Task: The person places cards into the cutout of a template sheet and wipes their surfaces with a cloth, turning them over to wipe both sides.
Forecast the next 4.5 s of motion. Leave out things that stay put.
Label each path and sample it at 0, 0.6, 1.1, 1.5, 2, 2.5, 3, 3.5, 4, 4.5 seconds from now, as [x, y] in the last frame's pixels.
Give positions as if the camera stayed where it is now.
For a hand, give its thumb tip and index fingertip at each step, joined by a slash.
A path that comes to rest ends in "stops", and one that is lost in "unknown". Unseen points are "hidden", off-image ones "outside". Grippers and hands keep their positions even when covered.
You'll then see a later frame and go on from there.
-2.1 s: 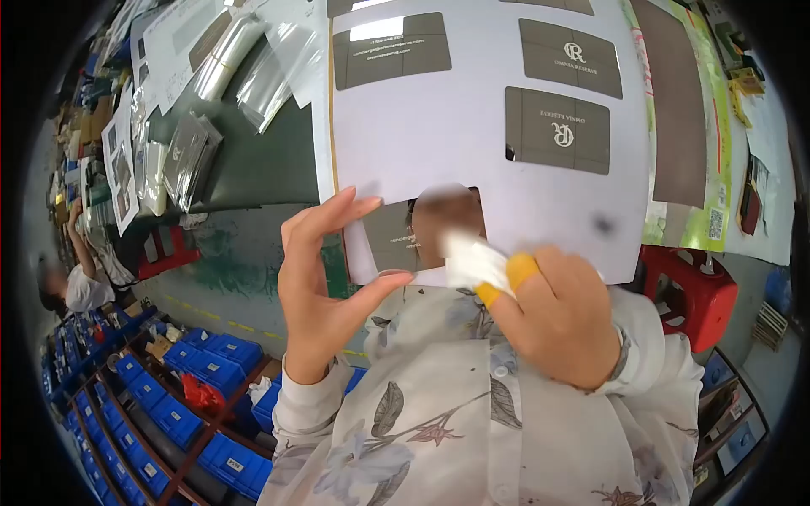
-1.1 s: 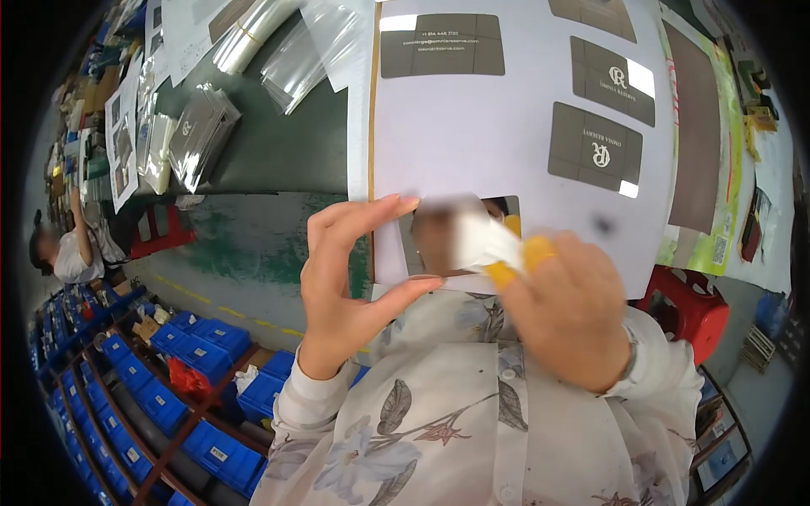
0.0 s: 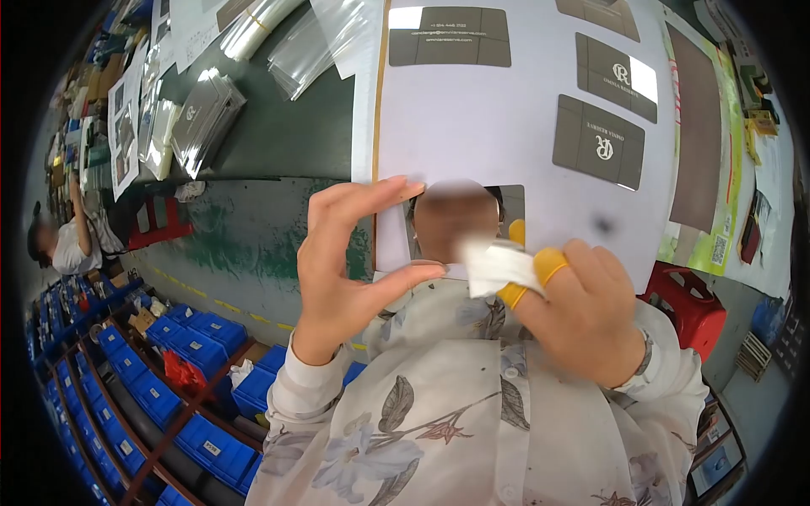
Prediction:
white wiping cloth: [496, 267] [557, 218] [572, 257] [595, 233] [491, 279] [452, 257] [453, 281] [538, 269] [613, 274] [490, 292]
mirrored metal business card: [464, 224] [459, 224] [453, 284] [417, 310] [442, 287] [438, 295] [443, 288] [438, 291] [419, 257] [429, 268]
left hand: [436, 269]/[400, 180] [431, 268]/[393, 182] [446, 362]/[370, 152] [336, 305]/[476, 267] [390, 255]/[462, 260] [387, 258]/[464, 260] [393, 256]/[466, 263] [386, 258]/[462, 266] [310, 222]/[464, 222] [343, 237]/[450, 215]
right hand: [517, 296]/[541, 301] [571, 270]/[576, 257] [495, 351]/[521, 252] [564, 286]/[566, 237] [520, 311]/[532, 311] [487, 301]/[499, 297] [482, 323]/[499, 311] [558, 304]/[551, 291] [582, 301]/[585, 263] [512, 322]/[514, 321]

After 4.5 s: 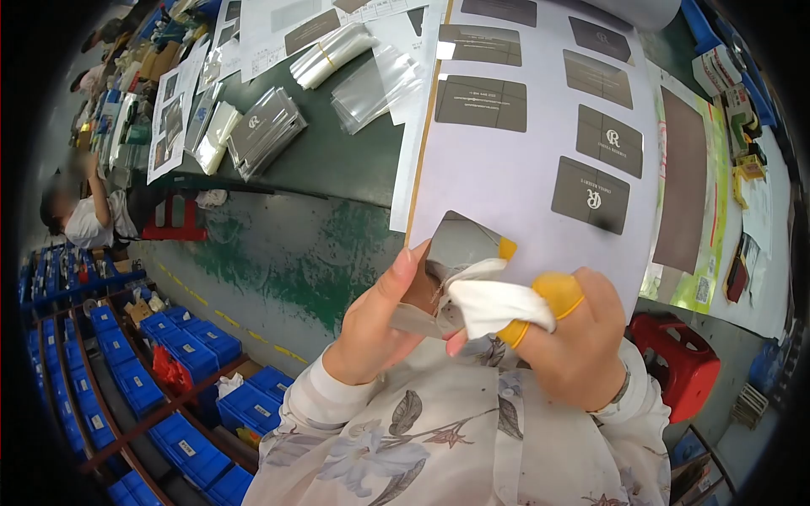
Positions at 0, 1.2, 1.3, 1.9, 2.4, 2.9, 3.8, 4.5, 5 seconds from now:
white wiping cloth: [496, 306] [756, 202] [752, 199] [526, 319] [512, 293] [489, 319] [536, 235] [590, 250] [465, 275]
mirrored metal business card: [453, 276] [441, 279] [431, 278] [470, 278] [470, 277] [469, 277] [456, 285] [463, 272] [453, 274]
left hand: [395, 242]/[472, 240] [381, 239]/[454, 196] [387, 229]/[436, 194] [423, 236]/[483, 204] [432, 237]/[494, 215] [433, 234]/[494, 210] [415, 245]/[487, 217] [460, 305]/[433, 235] [443, 307]/[413, 254]
right hand: [512, 334]/[515, 329] [756, 222]/[754, 208] [753, 221]/[751, 209] [535, 356]/[535, 338] [528, 335]/[522, 310] [510, 351]/[512, 342] [543, 283]/[531, 260] [582, 292]/[574, 255] [473, 313]/[492, 305]

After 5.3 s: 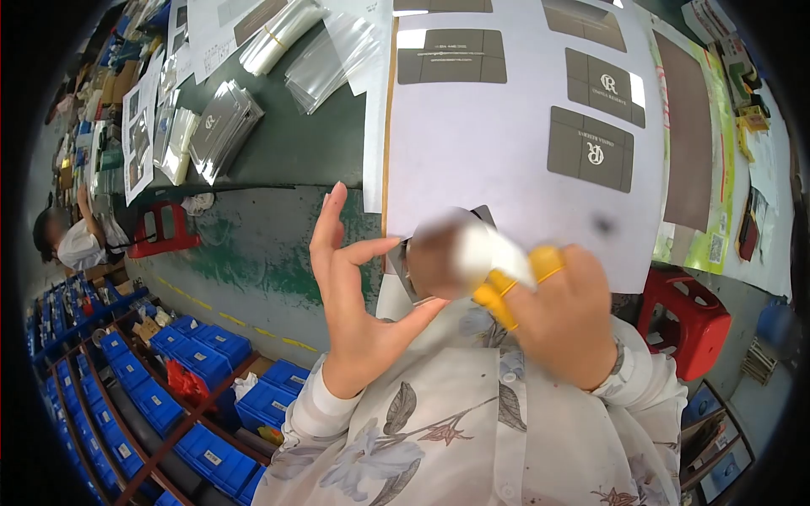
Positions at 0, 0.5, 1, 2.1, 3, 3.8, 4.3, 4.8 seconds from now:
white wiping cloth: [489, 254] [567, 249] [596, 224] [693, 200] [617, 223] [640, 254] [622, 272] [693, 275]
mirrored metal business card: [443, 254] [440, 252] hidden [610, 235] [560, 254] [570, 283] [566, 291] [589, 315]
clear plastic sleeve: hidden hidden hidden [342, 58] [459, 176] [492, 265] [488, 276] [526, 303]
left hand: [442, 291]/[393, 239] [423, 290]/[387, 231] [515, 289]/[551, 241] [332, 40]/[320, 42] [452, 123]/[460, 139] [502, 244]/[501, 262] [495, 263]/[491, 271] [522, 257]/[529, 265]
right hand: [492, 297]/[516, 296] [541, 297]/[565, 269] [521, 285]/[566, 215] [619, 299]/[655, 175] [562, 329]/[591, 182] [595, 363]/[618, 213] [580, 378]/[600, 232] [592, 375]/[672, 260]

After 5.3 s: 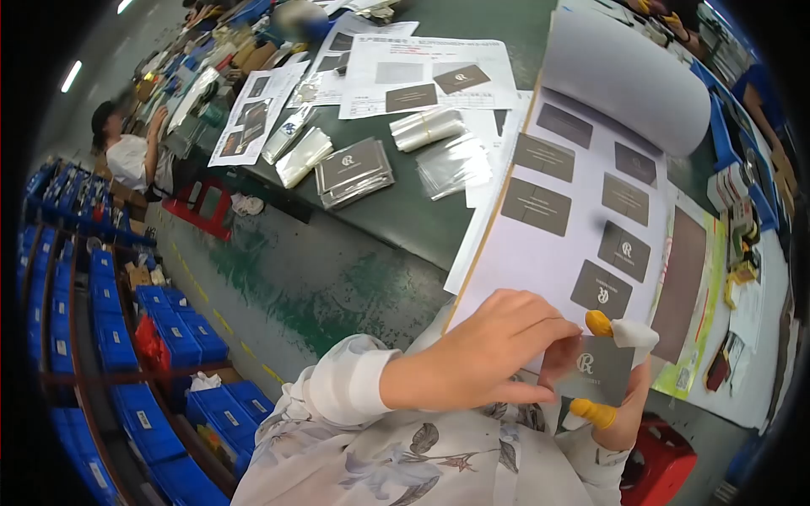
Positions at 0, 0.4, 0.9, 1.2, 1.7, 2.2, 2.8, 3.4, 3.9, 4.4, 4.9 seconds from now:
white wiping cloth: [634, 336] [582, 378] [661, 346] [675, 345] [666, 345] [556, 352] [553, 320] [562, 313] [525, 305] [500, 308] [501, 335]
mirrored metal business card: [589, 369] [531, 360] [363, 166] [359, 174] stops
mirrored metal business card: [601, 291] [601, 291] [601, 291] [601, 291] [589, 301] [518, 308] stops
clear plastic sleeve: [576, 367] [531, 360] [363, 166] [359, 174] stops
left hand: [544, 397]/[578, 329] [537, 398]/[566, 329] [361, 173]/[359, 130] [559, 300]/[591, 258] [561, 316]/[599, 263] [493, 334]/[507, 268] [494, 327]/[506, 270] [495, 328]/[500, 256] [495, 326]/[498, 251] [489, 333]/[503, 270] [488, 341]/[504, 279]
right hand: [572, 408]/[618, 315] [545, 411]/[569, 360] [648, 355]/[658, 327] [663, 355]/[671, 327] [652, 356]/[662, 332] [561, 379]/[569, 376] [557, 354]/[566, 353] [557, 346]/[568, 347] [534, 332]/[545, 337] [514, 336]/[526, 340] [514, 362]/[521, 367]

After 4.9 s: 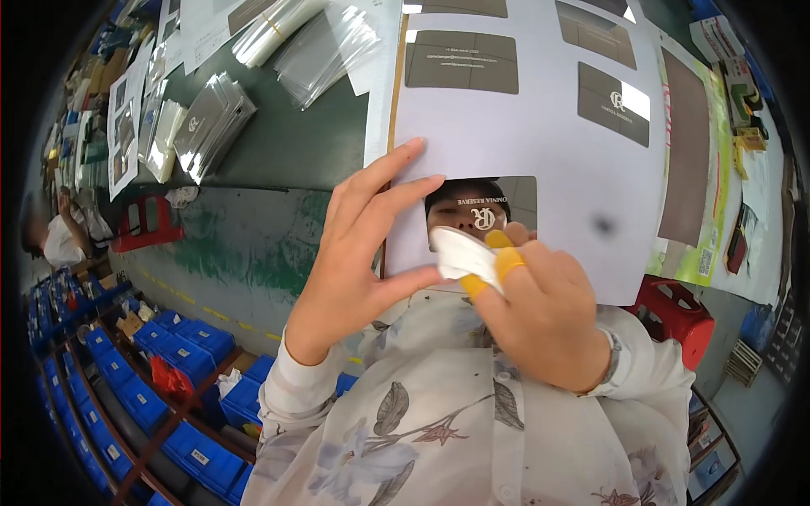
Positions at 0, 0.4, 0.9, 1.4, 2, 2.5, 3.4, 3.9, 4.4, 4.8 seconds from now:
white wiping cloth: [463, 257] [482, 245] [506, 221] [580, 210] [543, 235] [540, 261] [587, 243] [533, 197] [500, 260] [754, 183]
mirrored metal business card: [481, 214] [481, 213] [481, 212] [481, 211] [479, 212] [481, 211] [489, 159] [470, 215] stops
left hand: [445, 276]/[438, 184] [447, 274]/[438, 182] [443, 256]/[436, 182] [442, 255]/[430, 178] [435, 250]/[432, 180] [425, 243]/[429, 180] [459, 213]/[451, 123] [448, 262]/[445, 183] [445, 261]/[442, 184] [444, 263]/[433, 185]
right hand: [492, 290]/[502, 298] [501, 283]/[501, 277] [521, 262]/[534, 266] [585, 253]/[589, 235] [555, 272]/[572, 281] [551, 294]/[564, 295] [589, 279]/[585, 251] [546, 250]/[561, 250] [519, 303]/[523, 291] [746, 223]/[746, 204]

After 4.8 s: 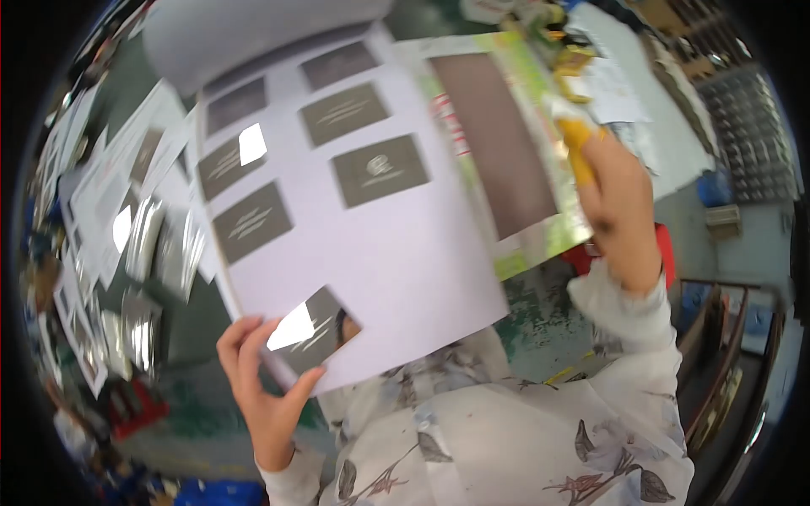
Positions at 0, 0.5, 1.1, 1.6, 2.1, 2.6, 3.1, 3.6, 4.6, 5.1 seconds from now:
white wiping cloth: [566, 114] [581, 84] [334, 303] [338, 348] [368, 319] [362, 303] [342, 299] [334, 361] [376, 238] [353, 331]
mirrored metal business card: [311, 331] [310, 330] [310, 336] [310, 334] [309, 334] [310, 333] [310, 337] [311, 334] [300, 341] [291, 388]
left hand: [319, 371]/[274, 328] [317, 370]/[272, 327] [318, 370]/[278, 326] [319, 369]/[277, 325] [319, 370]/[277, 326] [319, 371]/[275, 327] [318, 370]/[274, 327] [318, 372]/[275, 329] [309, 377]/[261, 332] [314, 437]/[252, 349]
right hand: [581, 160]/[569, 142] [596, 108]/[594, 104] [372, 331]/[377, 326] [377, 369]/[375, 363] [395, 345]/[404, 341] [393, 328]/[394, 325] [367, 332]/[372, 329] [368, 381]/[371, 377] [401, 280]/[373, 255] [367, 409]/[319, 328]

